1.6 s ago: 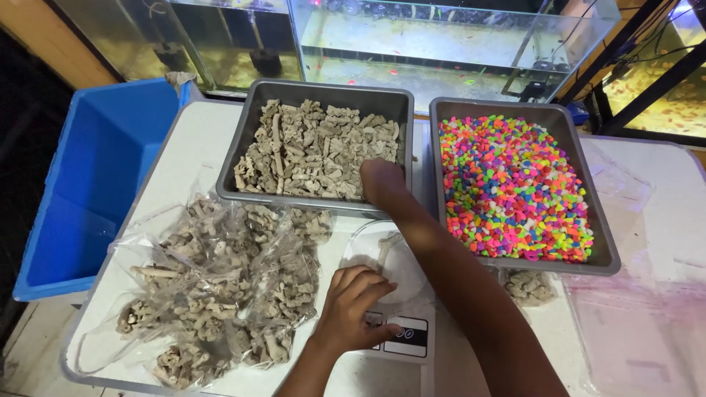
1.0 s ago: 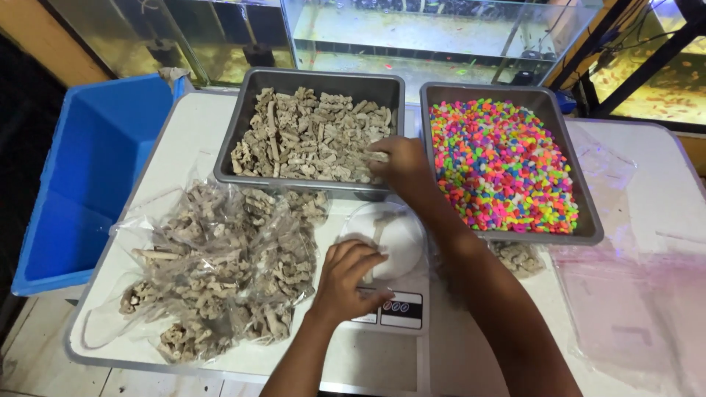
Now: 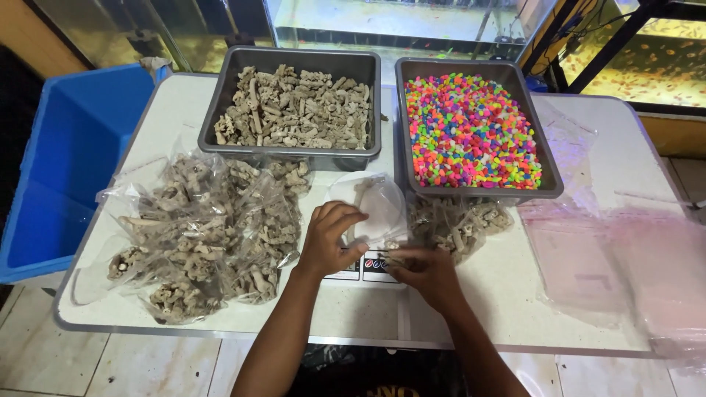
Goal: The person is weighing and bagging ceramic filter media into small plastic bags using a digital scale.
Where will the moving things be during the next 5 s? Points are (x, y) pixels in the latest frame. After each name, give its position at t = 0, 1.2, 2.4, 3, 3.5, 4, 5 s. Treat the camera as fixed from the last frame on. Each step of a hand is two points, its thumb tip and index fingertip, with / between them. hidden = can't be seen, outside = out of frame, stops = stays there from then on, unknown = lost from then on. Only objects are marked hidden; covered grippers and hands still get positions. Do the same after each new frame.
handful of beige ceramic media pieces: (393, 255) (387, 254) (372, 249) (376, 223) (369, 217) (365, 203) (365, 203)
left hand: (371, 246)/(367, 219) (377, 246)/(374, 234) (370, 230)/(367, 232) (372, 231)/(369, 232) (370, 234)/(369, 231) (370, 230)/(365, 231) (350, 223)/(354, 220)
right hand: (392, 272)/(391, 252) (391, 270)/(398, 251) (369, 242)/(373, 226) (383, 229)/(383, 220) (374, 247)/(379, 212) (400, 257)/(390, 230) (385, 246)/(388, 243)

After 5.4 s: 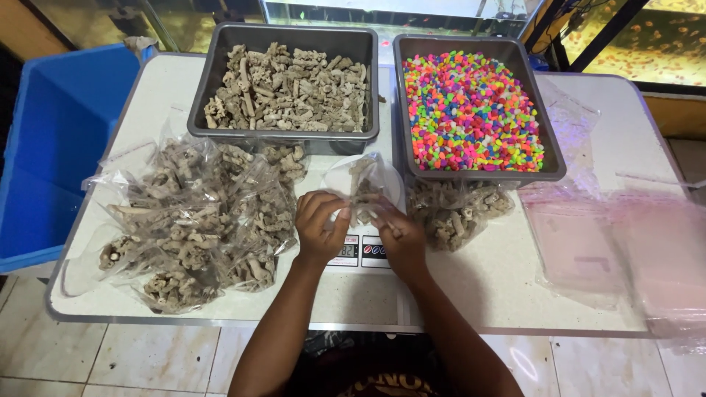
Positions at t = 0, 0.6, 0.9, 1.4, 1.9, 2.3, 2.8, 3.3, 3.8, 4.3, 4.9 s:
small clear plastic bag: (366, 189) (367, 188) (366, 189) (367, 186) (365, 186) (364, 191) (364, 190) (365, 186) (356, 181) (349, 170) (356, 181)
left hand: (346, 208)/(349, 205) (373, 216)/(362, 213) (378, 221)/(363, 219) (374, 218)/(365, 220) (362, 222)/(354, 217) (326, 235)/(341, 211) (322, 231)/(340, 211) (328, 236)/(344, 215) (338, 233)/(346, 216) (348, 221)/(347, 216) (348, 230)/(346, 222)
right hand: (375, 218)/(367, 203) (375, 229)/(368, 224) (369, 236)/(363, 240) (364, 234)/(364, 232) (377, 229)/(374, 218) (406, 228)/(388, 226) (411, 232)/(397, 228) (413, 196)/(407, 193) (320, 121)/(319, 108) (308, 140)/(304, 126) (313, 135)/(305, 119)

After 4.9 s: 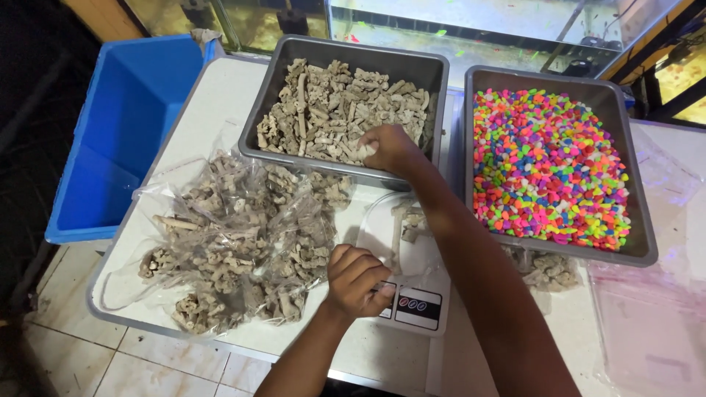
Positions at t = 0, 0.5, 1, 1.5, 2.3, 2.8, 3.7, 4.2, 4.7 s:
small clear plastic bag: (408, 237) (409, 242) (408, 242) (411, 241) (415, 251) (416, 242) (419, 237) (425, 230) (413, 218)
pale ceramic media piece: (367, 149) (413, 166) (462, 289) (427, 262) hidden hidden hidden hidden hidden
left hand: (393, 295)/(390, 278) (394, 289)/(387, 274) (387, 276)/(386, 270) (393, 278)/(388, 273) (396, 279)/(390, 273) (411, 291)/(399, 269) (399, 241)/(403, 245) (403, 209)/(407, 203) (399, 223)/(382, 188)
right hand: (364, 162)/(358, 143) (405, 178)/(408, 156) (462, 297)/(474, 282) (421, 277)/(441, 252) (470, 286)/(465, 288) (437, 271)/(456, 265) (436, 248)/(434, 246) (460, 201)/(456, 217) (455, 207)/(452, 216)

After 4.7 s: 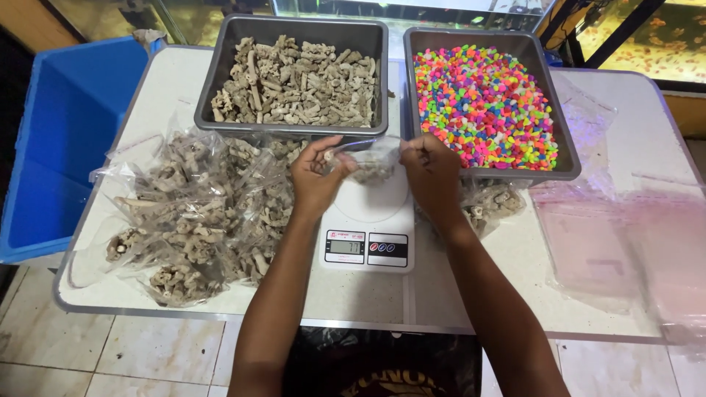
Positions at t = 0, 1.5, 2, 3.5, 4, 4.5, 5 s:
small clear plastic bag: (370, 161) (355, 173) (353, 172) (363, 171) (369, 180) (371, 193) (376, 199)
left hand: (357, 168)/(338, 138) (365, 206)/(334, 146) (370, 206)/(323, 135) (312, 173)/(317, 142) (317, 172)/(321, 142) (321, 172)/(324, 144) (322, 172)/(326, 145)
right hand: (405, 144)/(404, 154) (386, 191)/(393, 170) (377, 187)/(392, 162) (393, 136)/(394, 140) (374, 161)/(389, 144) (378, 178)/(384, 170) (385, 229)/(403, 204)

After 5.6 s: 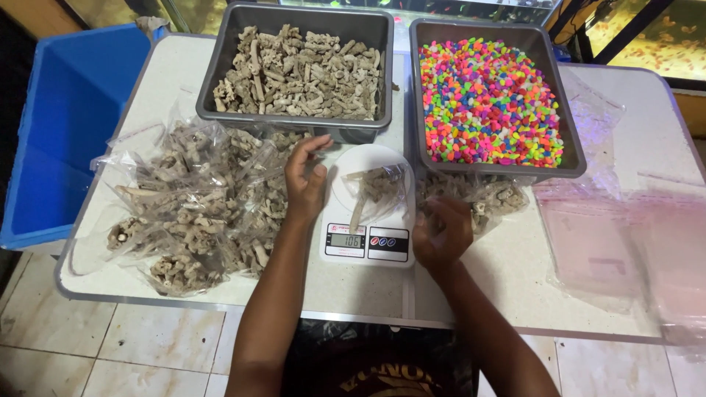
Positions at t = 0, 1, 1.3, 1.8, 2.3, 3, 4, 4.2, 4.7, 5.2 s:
small beige ceramic media piece: hidden hidden (335, 78) (338, 79) (402, 209) (373, 212) hidden hidden hidden hidden
left hand: (325, 163)/(330, 137) (351, 168)/(352, 149) (358, 171)/(356, 150) (359, 172)/(356, 148) (365, 195)/(351, 181) (373, 233)/(352, 206) (356, 210)/(351, 215) (357, 214)/(351, 218) (345, 218)/(343, 218) (349, 217)/(346, 216)
right hand: (419, 217)/(430, 208) (337, 84)/(332, 66) (331, 87)/(328, 78) (329, 79)/(327, 68) (400, 208)/(405, 227) (387, 222)/(386, 231) (388, 206)/(394, 211) (393, 218)/(391, 215) (406, 236)/(407, 243) (409, 229)/(414, 234)

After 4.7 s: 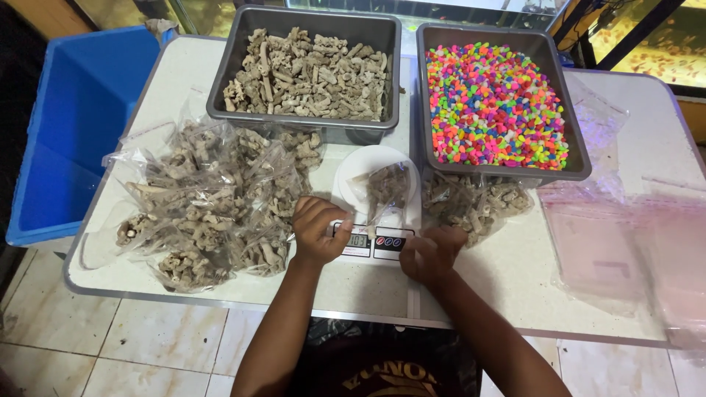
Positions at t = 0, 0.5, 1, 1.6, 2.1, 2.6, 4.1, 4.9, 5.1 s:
beige ceramic media piece: hidden hidden hidden hidden hidden (286, 39) (382, 228) hidden hidden
left hand: (351, 220)/(348, 219) (355, 218)/(352, 217) (353, 216)/(350, 216) (358, 205)/(354, 201) (357, 205)/(353, 200) (359, 205)/(357, 202) (369, 226)/(362, 231) (372, 233)/(363, 229) (362, 234)/(357, 226)
right hand: (411, 238)/(412, 246) (414, 232)/(418, 237) (413, 231)/(417, 233) (394, 161)/(396, 144) (291, 62)/(292, 39) (287, 38)/(281, 36) (386, 232)/(392, 227) (408, 213)/(404, 194) (421, 225)/(414, 219)

